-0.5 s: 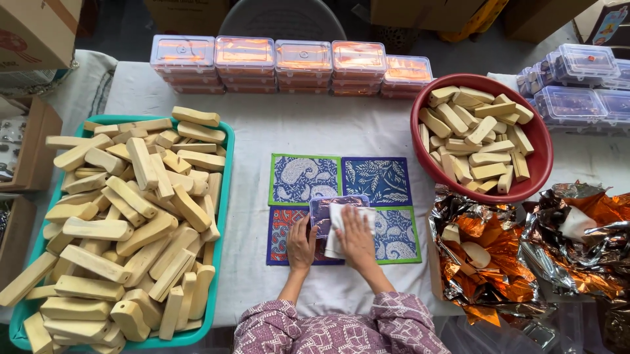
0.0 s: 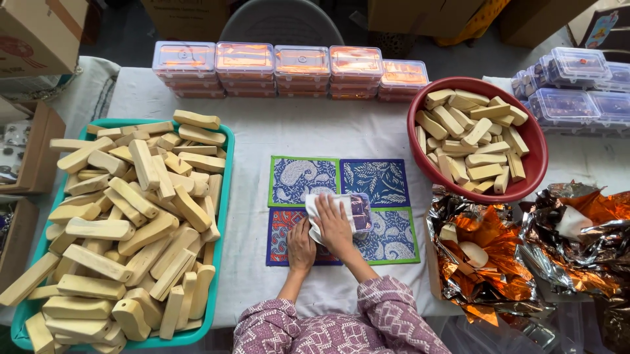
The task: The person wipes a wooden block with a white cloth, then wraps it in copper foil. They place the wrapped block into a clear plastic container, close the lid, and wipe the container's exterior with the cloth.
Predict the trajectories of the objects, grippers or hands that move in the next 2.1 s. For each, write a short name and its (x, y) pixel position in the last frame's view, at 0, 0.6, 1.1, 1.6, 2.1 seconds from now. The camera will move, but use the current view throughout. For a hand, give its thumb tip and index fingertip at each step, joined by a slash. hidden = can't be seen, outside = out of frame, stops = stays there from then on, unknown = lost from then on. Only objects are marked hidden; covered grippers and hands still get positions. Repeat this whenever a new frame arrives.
white cloth: (327, 213) (410, 189) (438, 181) stops
left hand: (312, 232)/(307, 217) (329, 234)/(308, 213) (330, 235)/(308, 215) (324, 230)/(307, 213) (331, 237)/(314, 213)
right hand: (317, 219)/(321, 197) (421, 184)/(416, 175) (422, 170)/(436, 176) (360, 219)/(370, 210) (376, 212)/(380, 199)

